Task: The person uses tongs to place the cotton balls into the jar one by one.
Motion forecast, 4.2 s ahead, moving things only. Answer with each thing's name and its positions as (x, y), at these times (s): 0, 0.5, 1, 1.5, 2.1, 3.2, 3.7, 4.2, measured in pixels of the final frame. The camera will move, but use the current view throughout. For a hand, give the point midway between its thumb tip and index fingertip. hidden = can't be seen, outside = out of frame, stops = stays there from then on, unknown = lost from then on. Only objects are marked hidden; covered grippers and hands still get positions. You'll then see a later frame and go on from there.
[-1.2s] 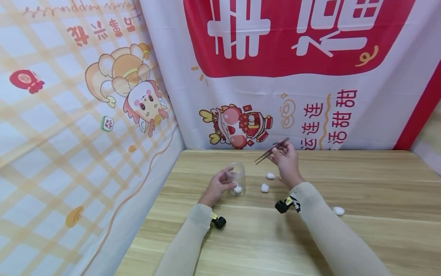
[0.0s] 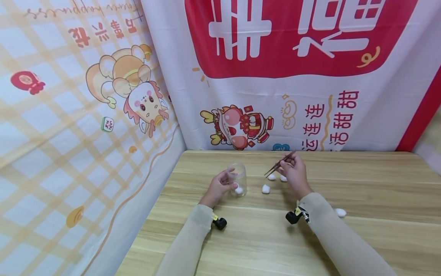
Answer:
metal tweezers: (280, 164) (280, 167) (280, 170) (279, 172) stops
right hand: (279, 159) (279, 161) (279, 164) (278, 166) stops

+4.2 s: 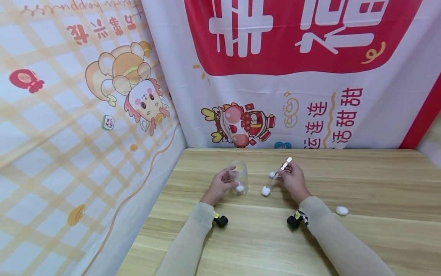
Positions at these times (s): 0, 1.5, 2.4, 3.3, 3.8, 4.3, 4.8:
metal tweezers: (279, 172) (285, 161) (283, 154) (279, 146) (275, 144) (267, 144) (262, 149)
white cotton ball: (266, 191) (267, 178) (266, 170) (260, 162) (254, 160) (247, 160) (243, 164)
right hand: (277, 168) (283, 156) (281, 149) (277, 142) (273, 140) (265, 140) (261, 144)

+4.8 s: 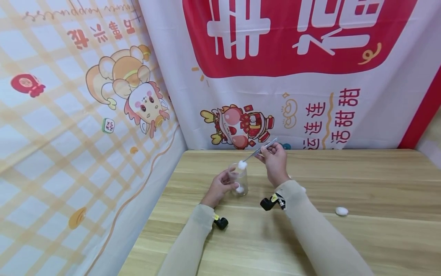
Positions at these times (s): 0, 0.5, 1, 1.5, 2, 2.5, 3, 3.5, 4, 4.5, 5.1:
metal tweezers: (260, 150) (260, 152) (258, 154) (265, 151) (271, 153) (275, 153) (290, 152) (301, 154) (309, 159) (311, 163) (316, 168)
white cotton ball: (242, 165) (242, 167) (244, 185) stops
right hand: (260, 145) (259, 148) (259, 149) (265, 146) (272, 147) (276, 146) (290, 147) (301, 150) (308, 153) (311, 158) (315, 163)

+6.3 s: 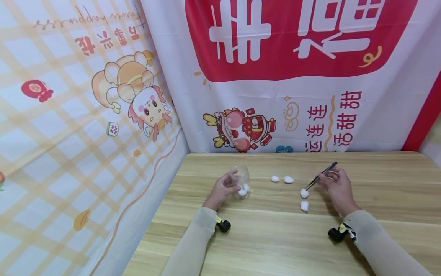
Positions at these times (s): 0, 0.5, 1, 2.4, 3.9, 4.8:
metal tweezers: (321, 176) (320, 177) (321, 178) (325, 171) (322, 158) (313, 152)
white cotton ball: (305, 193) (305, 193) (304, 195) (304, 186) (300, 173) (291, 188)
right hand: (320, 171) (318, 172) (319, 174) (324, 167) (320, 152) (312, 147)

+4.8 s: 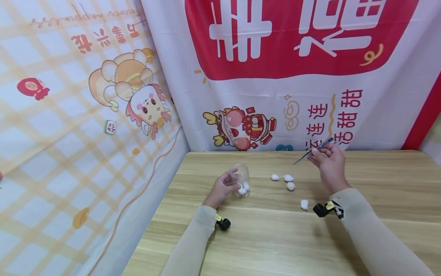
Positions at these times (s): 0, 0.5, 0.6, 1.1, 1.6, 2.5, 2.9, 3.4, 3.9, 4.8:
metal tweezers: (314, 150) (311, 161) (311, 163) (308, 169) (305, 171) (305, 173) (307, 171) (307, 168) (308, 163) (306, 157)
white cotton ball: (291, 186) (291, 186) (291, 186) (291, 186) (291, 186) (290, 188) (290, 185) (290, 182) (291, 178) (287, 172)
right hand: (312, 145) (310, 157) (309, 159) (306, 164) (303, 167) (303, 170) (304, 168) (305, 163) (306, 159) (304, 154)

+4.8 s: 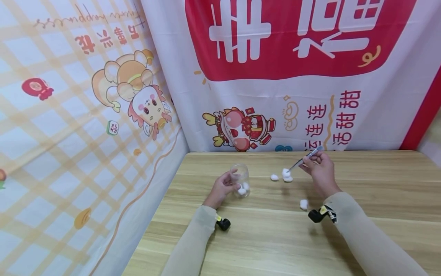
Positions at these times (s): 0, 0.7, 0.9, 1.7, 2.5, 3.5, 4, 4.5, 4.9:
metal tweezers: (305, 158) (301, 157) (301, 156) (293, 152) (286, 151) (275, 151) (269, 151) (264, 153) (261, 154)
white cotton ball: (286, 172) (282, 170) (280, 169) (273, 165) (267, 164) (255, 164) (249, 164) (245, 166) (242, 167)
right hand: (303, 154) (299, 153) (298, 153) (291, 148) (284, 147) (273, 149) (268, 148) (262, 149) (260, 150)

